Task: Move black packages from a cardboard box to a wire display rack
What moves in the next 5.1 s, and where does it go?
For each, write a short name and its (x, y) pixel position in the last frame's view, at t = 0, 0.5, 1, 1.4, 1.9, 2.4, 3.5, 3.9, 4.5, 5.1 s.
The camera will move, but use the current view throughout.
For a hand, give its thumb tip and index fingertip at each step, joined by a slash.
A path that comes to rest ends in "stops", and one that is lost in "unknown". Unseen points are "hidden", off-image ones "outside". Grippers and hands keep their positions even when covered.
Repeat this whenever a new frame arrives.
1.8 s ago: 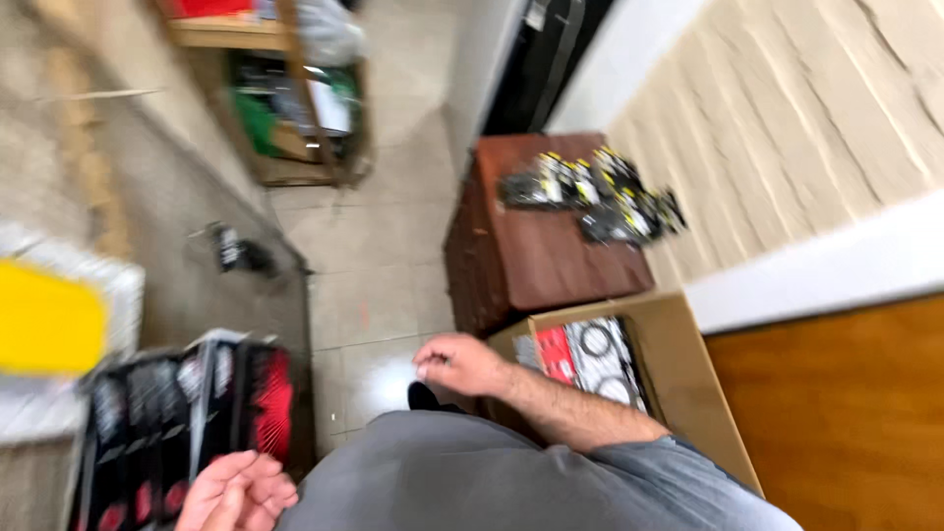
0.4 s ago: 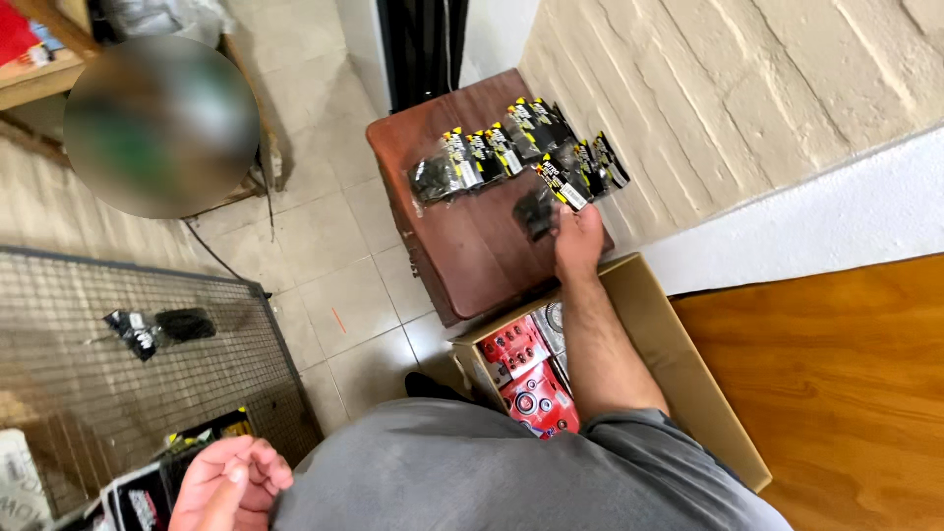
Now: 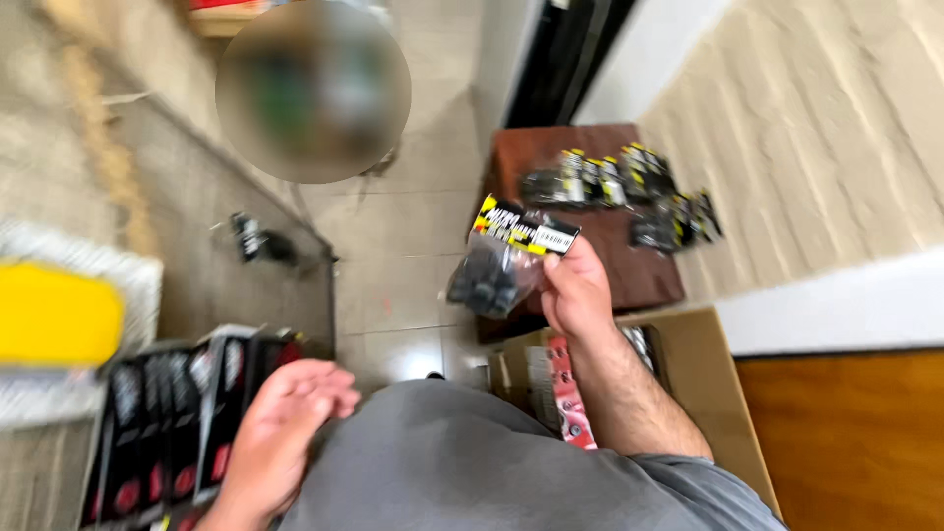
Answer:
black Nitro drum rubber package: (509, 258) outside outside outside outside outside stops
black Nitro drum rubber package: (552, 181) hidden hidden hidden hidden hidden (555, 175) (549, 176) (398, 282) outside
left hand: (322, 396)/(330, 372) outside outside outside outside outside (327, 351)/(341, 329) (361, 333)/(373, 319) (288, 424)/(271, 364) outside
right hand: (547, 256)/(546, 232) (237, 458)/(218, 459) outside outside outside outside (573, 188)/(587, 189) (562, 194)/(581, 206) (441, 256)/(445, 257) outside

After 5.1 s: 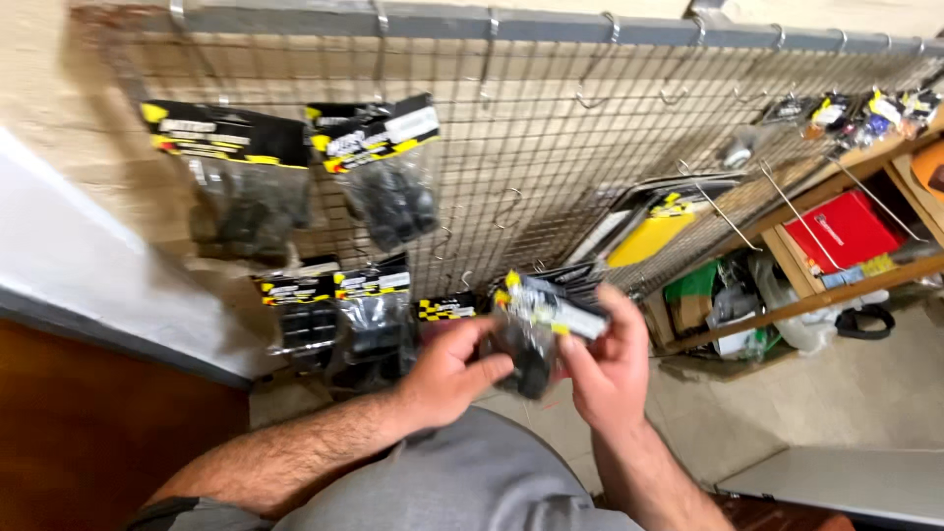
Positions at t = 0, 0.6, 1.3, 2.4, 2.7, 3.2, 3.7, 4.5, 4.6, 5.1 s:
black Nitro drum rubber package: (540, 332) (481, 164) (487, 147) (487, 147) (487, 147) (487, 147) (487, 147) (487, 147) (487, 147) hidden
black Nitro drum rubber package: outside outside outside outside outside outside (882, 449) (531, 228) (503, 202) (487, 174)
left hand: (510, 361)/(510, 326) (476, 245)/(457, 190) (479, 269)/(473, 245) (701, 430)/(703, 434) (739, 455)/(732, 458) (746, 448)/(744, 454) (755, 424)/(769, 380) (526, 303)/(492, 258) (500, 275)/(460, 232) (487, 240)/(444, 191)
right hand: (552, 345)/(594, 297) (510, 147)/(521, 103) (513, 210)/(529, 169) outside outside outside (887, 479)/(887, 482) (587, 213)/(586, 190) (561, 187)/(563, 157) (542, 162)/(544, 124)

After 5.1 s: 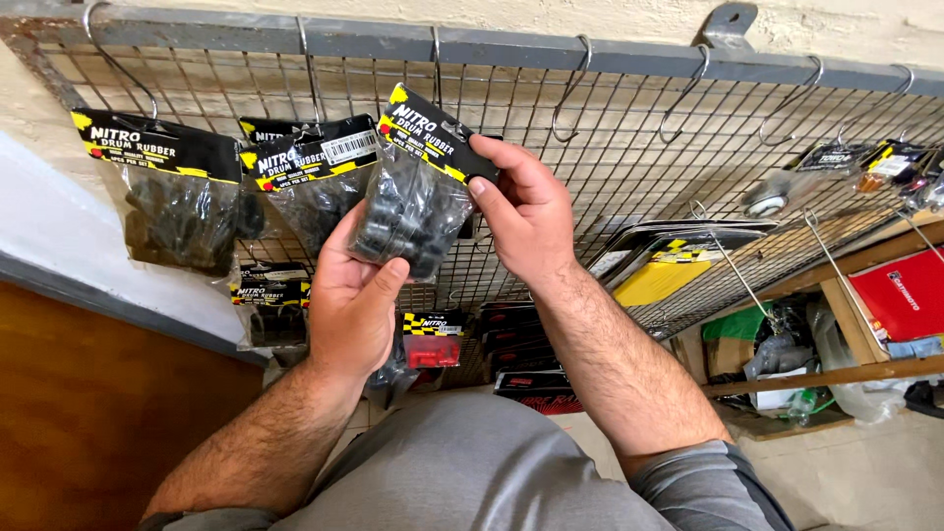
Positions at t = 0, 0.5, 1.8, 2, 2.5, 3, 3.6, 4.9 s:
black Nitro drum rubber package: outside outside outside outside outside outside (686, 463) (535, 176)
left hand: (404, 259)/(368, 201) (392, 247)/(365, 188) (543, 410)/(571, 405) (602, 435)/(619, 435) outside (707, 530)/outside (646, 488)/(661, 440) (538, 223)/(537, 221)
right hand: (476, 180)/(477, 138) (474, 188)/(479, 140) (635, 481)/(633, 474) outside outside outside (754, 495)/(761, 496) (594, 169)/(598, 135)

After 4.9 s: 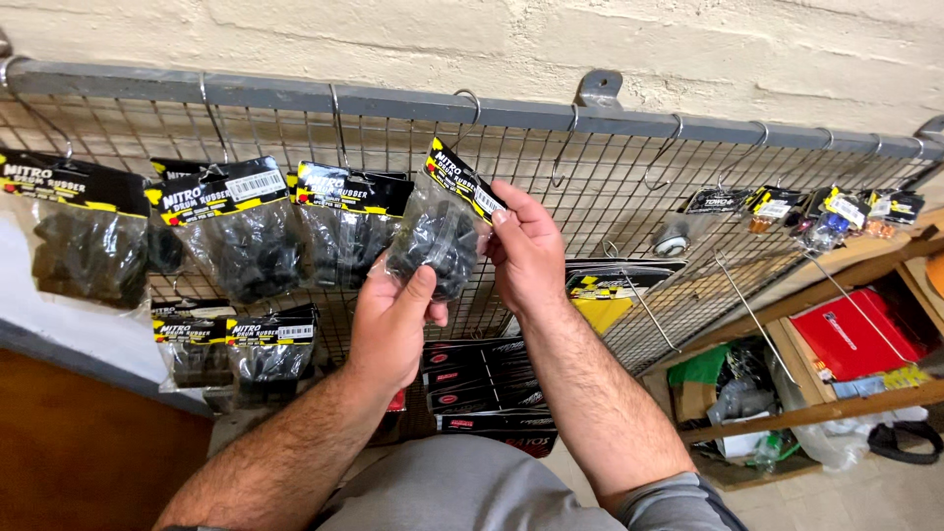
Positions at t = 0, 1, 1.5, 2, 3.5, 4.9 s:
black Nitro drum rubber package: (443, 221) (462, 216) (462, 216) hidden hidden hidden
black Nitro drum rubber package: outside outside outside outside outside (483, 234)
left hand: (429, 262)/(432, 261) (432, 274)/(444, 272) (523, 465)/(531, 465) (522, 495)/(538, 498) (637, 528)/outside (456, 290)/(451, 279)
right hand: (497, 215)/(500, 186) (499, 240)/(509, 205) (538, 456)/(525, 461) outside outside (547, 224)/(544, 240)

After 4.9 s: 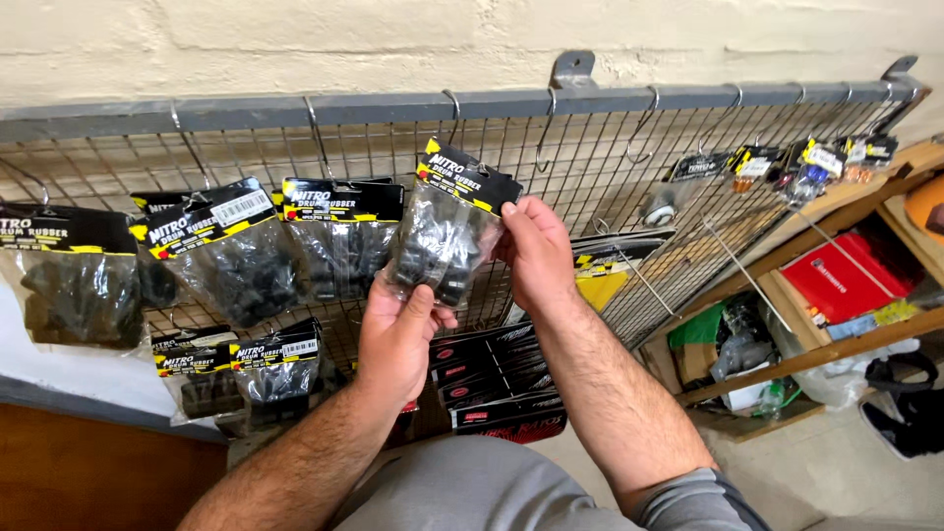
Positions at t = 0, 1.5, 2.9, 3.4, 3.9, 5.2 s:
black Nitro drum rubber package: outside outside outside (687, 497) (582, 303) (563, 204)
left hand: (426, 282)/(421, 271) (592, 453)/(608, 457) outside (634, 491)/(640, 438) (575, 365)/(574, 321) (576, 267)/(567, 229)
right hand: (510, 207)/(508, 223) (638, 511)/(634, 511) outside (741, 512)/(743, 514) (630, 279)/(636, 290) (603, 164)/(595, 125)

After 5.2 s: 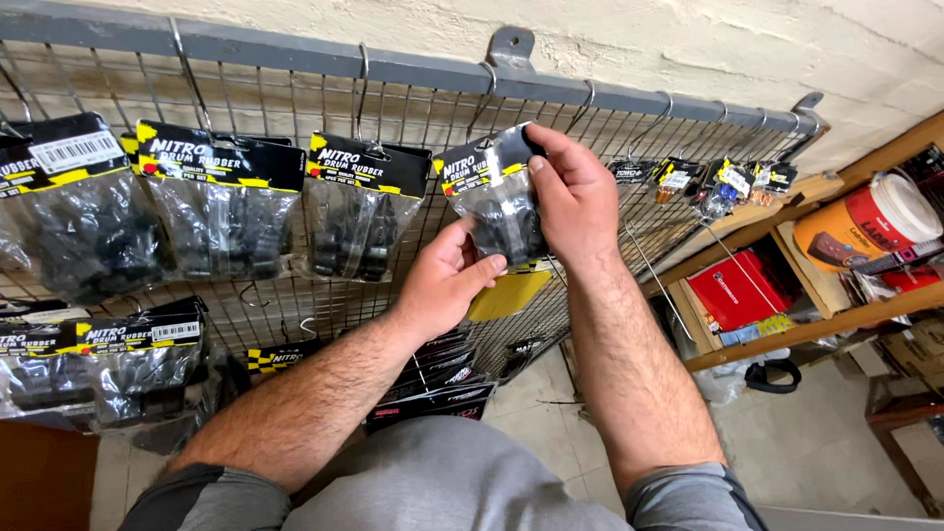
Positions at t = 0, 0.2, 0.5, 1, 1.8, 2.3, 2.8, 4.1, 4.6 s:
black Nitro drum rubber package: (494, 196) (488, 202) (472, 204) (469, 184) (461, 193) (461, 192) (459, 192) hidden hidden
left hand: (502, 263)/(497, 223) (497, 263)/(492, 233) (474, 229)/(487, 235) (482, 220)/(496, 219) (476, 239)/(482, 238) (463, 230)/(471, 224) (448, 266)/(447, 259) outside outside
right hand: (536, 158)/(531, 116) (522, 160)/(511, 119) (507, 165)/(488, 130) (505, 151)/(480, 119) (463, 146)/(483, 146) (478, 150)/(490, 147) (475, 307)/(488, 281) outside outside

